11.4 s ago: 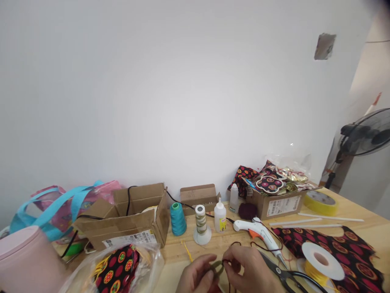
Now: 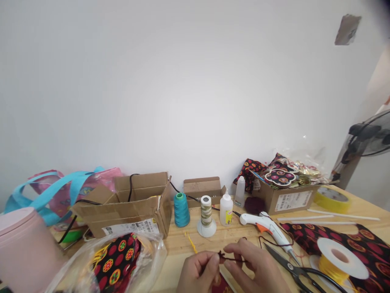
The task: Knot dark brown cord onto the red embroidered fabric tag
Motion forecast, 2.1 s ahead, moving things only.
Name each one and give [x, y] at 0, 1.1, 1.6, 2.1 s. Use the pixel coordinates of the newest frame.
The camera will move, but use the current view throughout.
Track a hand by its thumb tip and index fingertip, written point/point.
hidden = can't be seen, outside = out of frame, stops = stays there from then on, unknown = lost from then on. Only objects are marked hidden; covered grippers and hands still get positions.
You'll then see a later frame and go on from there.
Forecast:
dark brown cord: [224, 258] [226, 266] [226, 270] [226, 261]
right hand: [229, 260]/[223, 254] [228, 260]/[223, 270] [227, 263]/[225, 277] [227, 261]/[221, 259]

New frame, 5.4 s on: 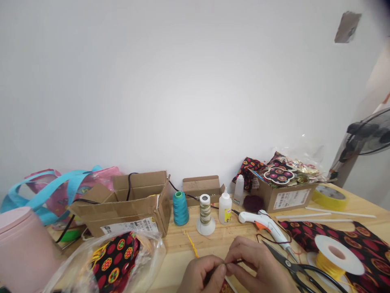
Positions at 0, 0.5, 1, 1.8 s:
dark brown cord: [225, 264] [224, 264] [219, 257] [227, 262]
right hand: [229, 262]/[225, 270] [227, 257]/[224, 267] [227, 264]/[222, 270] [231, 257]/[221, 261]

